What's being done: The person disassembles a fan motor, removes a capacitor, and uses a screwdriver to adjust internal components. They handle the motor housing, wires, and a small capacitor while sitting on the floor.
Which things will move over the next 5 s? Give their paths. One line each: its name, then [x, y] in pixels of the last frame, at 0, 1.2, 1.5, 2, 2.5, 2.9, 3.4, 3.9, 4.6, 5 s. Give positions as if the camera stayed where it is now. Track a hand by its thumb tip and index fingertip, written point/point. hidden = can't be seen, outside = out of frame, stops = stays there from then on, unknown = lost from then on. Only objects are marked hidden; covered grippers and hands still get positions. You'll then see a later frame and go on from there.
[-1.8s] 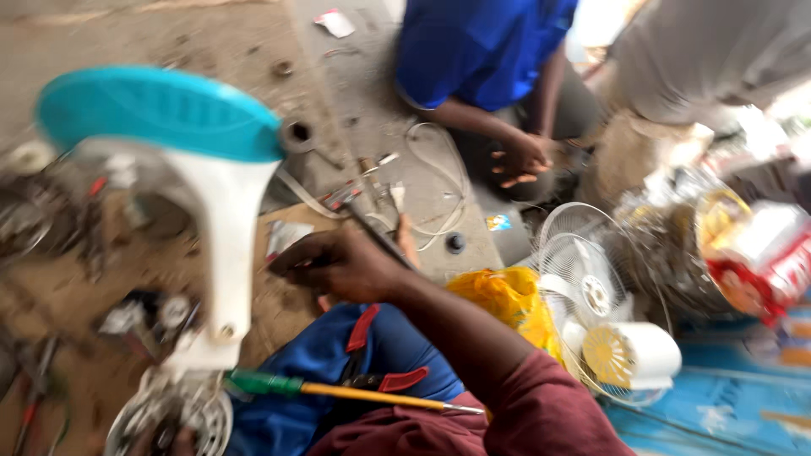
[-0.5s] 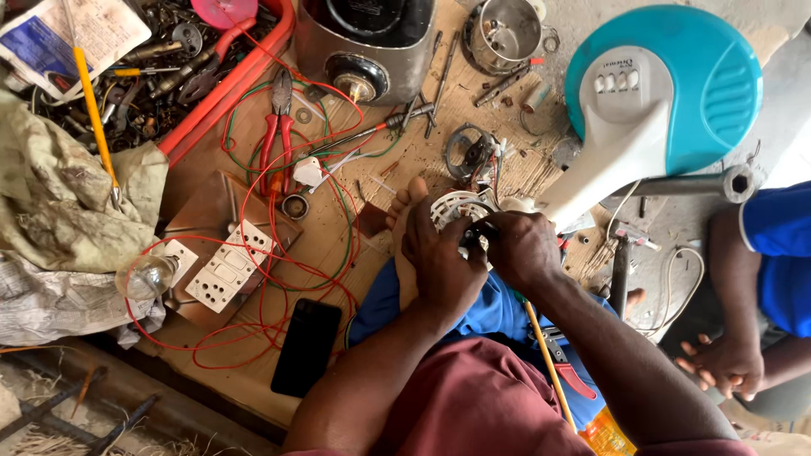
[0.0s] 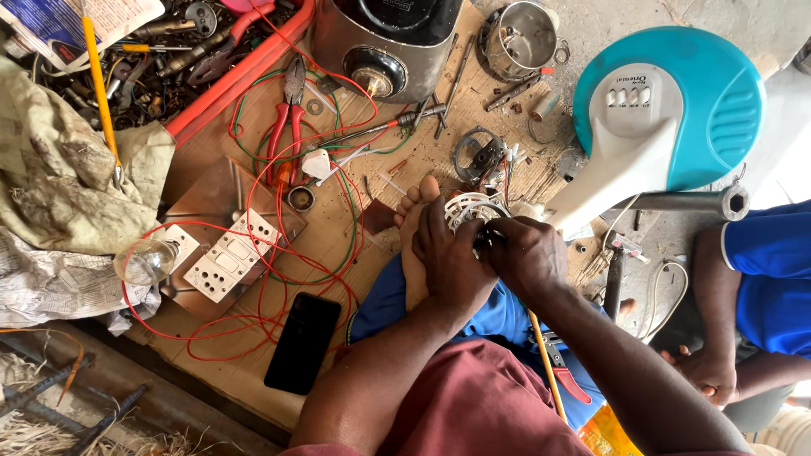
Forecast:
long screwdriver with green handle and yellow shaft: [544, 355] [544, 355] [544, 355] [544, 355] [544, 355] [544, 355] [544, 355] [574, 340] outside [798, 198]
right hand: [490, 242]/[488, 228] [496, 230]/[494, 221] [492, 228]/[495, 223] [492, 226]/[496, 221] [493, 227]/[493, 219] [601, 234]/[600, 218] [550, 255]/[548, 236] [560, 299]/[559, 245] outside outside

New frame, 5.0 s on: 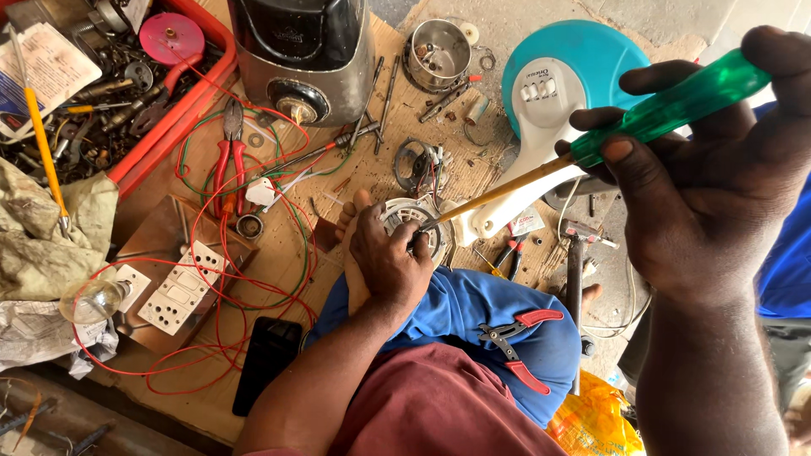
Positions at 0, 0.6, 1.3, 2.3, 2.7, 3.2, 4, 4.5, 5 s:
long screwdriver with green handle and yellow shaft: [583, 153] [572, 156] [544, 150] [600, 136] [588, 122] [580, 126] [589, 145] [622, 144] [584, 145]
left hand: [424, 240]/[416, 227] [425, 239]/[416, 228] [424, 239]/[417, 229] [423, 255]/[398, 197] [423, 255]/[399, 196] [421, 259]/[411, 220] [421, 246]/[409, 214] stops
right hand: [620, 142]/[757, 53] [612, 148]/[748, 60] [567, 150]/[680, 56] [652, 89]/[699, 26] [659, 81]/[685, 10] [622, 80]/[681, 0] [639, 108]/[709, 32] [657, 73]/[721, 12] [633, 122]/[692, 33]

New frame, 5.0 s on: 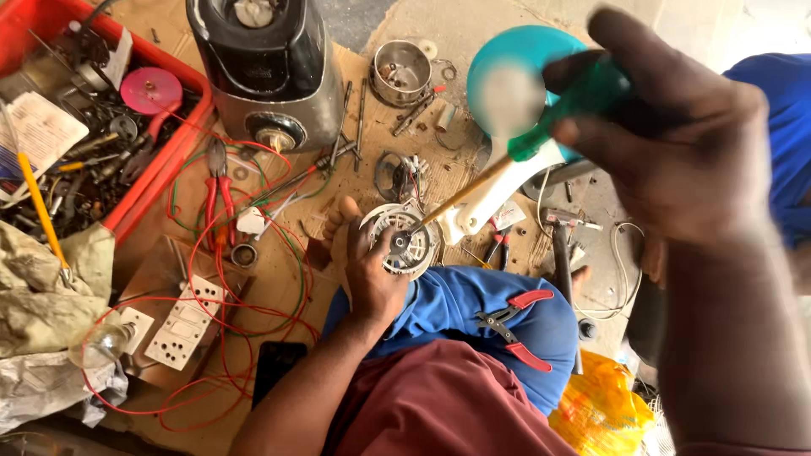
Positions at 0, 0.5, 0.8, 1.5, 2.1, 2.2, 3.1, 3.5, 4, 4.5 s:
long screwdriver with green handle and yellow shaft: [523, 148] [535, 145] [522, 153] [524, 155] [549, 140] [531, 146] [524, 140] [526, 156] [538, 134] [519, 168]
left hand: [409, 256]/[396, 225] [411, 255]/[393, 226] [411, 256]/[395, 223] [411, 259]/[393, 226] [409, 260]/[392, 228] [409, 257]/[393, 226] [413, 247]/[398, 220] [412, 256]/[392, 224] [413, 251]/[397, 220] [431, 274]/[406, 230]
right hand: [569, 120]/[605, 36] [570, 100]/[619, 28] [556, 118]/[590, 31] [559, 119]/[592, 36] [564, 100]/[605, 44] [569, 96]/[605, 44] [556, 118]/[592, 43] [571, 147]/[606, 81] [570, 115]/[626, 31] [547, 165]/[622, 50]

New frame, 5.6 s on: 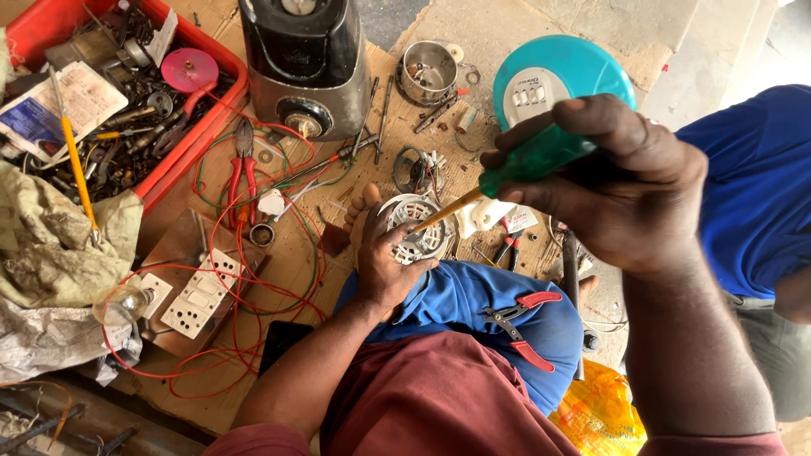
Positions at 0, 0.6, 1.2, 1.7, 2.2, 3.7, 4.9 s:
long screwdriver with green handle and yellow shaft: [495, 181] [525, 135] [514, 144] [511, 146] [513, 168] [537, 167] [566, 156]
left hand: [438, 261]/[419, 226] [437, 262]/[417, 227] [438, 260]/[418, 227] [435, 257]/[416, 221] [427, 254]/[415, 216] [437, 269]/[412, 221] [443, 251]/[413, 209]
right hand: [520, 194]/[563, 107] [539, 119]/[612, 26] [541, 135]/[601, 37] [553, 131]/[617, 42] [551, 145]/[582, 57] [577, 162]/[625, 73] [584, 157]/[670, 81]

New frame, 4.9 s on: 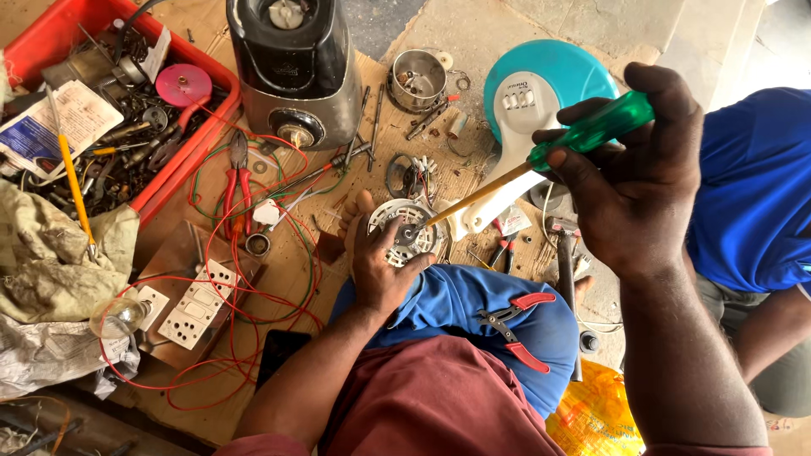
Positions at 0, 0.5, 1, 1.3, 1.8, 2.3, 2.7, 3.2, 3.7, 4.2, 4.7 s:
long screwdriver with green handle and yellow shaft: [541, 158] [480, 156] [432, 154] [425, 152] [446, 146] [433, 174] [490, 157] [479, 162] [507, 154] [502, 162] [505, 155]
right hand: [558, 158]/[631, 83] [486, 160]/[524, 84] [423, 161]/[428, 88] [413, 160]/[410, 86] [438, 154]/[439, 70] [430, 185]/[424, 124] [478, 168]/[504, 81] [481, 172]/[519, 86] [512, 143]/[563, 50] [539, 160]/[583, 93] [518, 136]/[552, 56]

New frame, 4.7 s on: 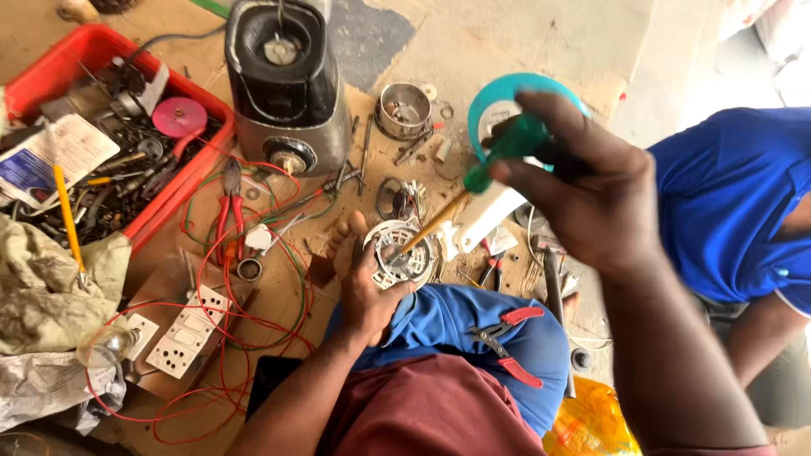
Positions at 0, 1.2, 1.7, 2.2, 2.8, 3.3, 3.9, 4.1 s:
long screwdriver with green handle and yellow shaft: [479, 179] [544, 151] [518, 158] [491, 174] [507, 145] [522, 117] [569, 135] [718, 157]
round white fan motor housing: [399, 255] [391, 238] [394, 243] [394, 241] [395, 238] stops
left hand: [415, 276]/[390, 229] [422, 275]/[401, 223] [424, 276]/[406, 228] [419, 265]/[395, 227] [418, 265]/[396, 223] [412, 258]/[384, 214] [410, 266]/[390, 224] [398, 264]/[383, 228]
right hand: [490, 160]/[517, 82] [559, 159]/[634, 75] [532, 160]/[589, 78] [503, 174]/[541, 88] [533, 131]/[588, 37] [539, 98]/[604, 34] [575, 128]/[673, 29] [625, 180]/[692, 102]

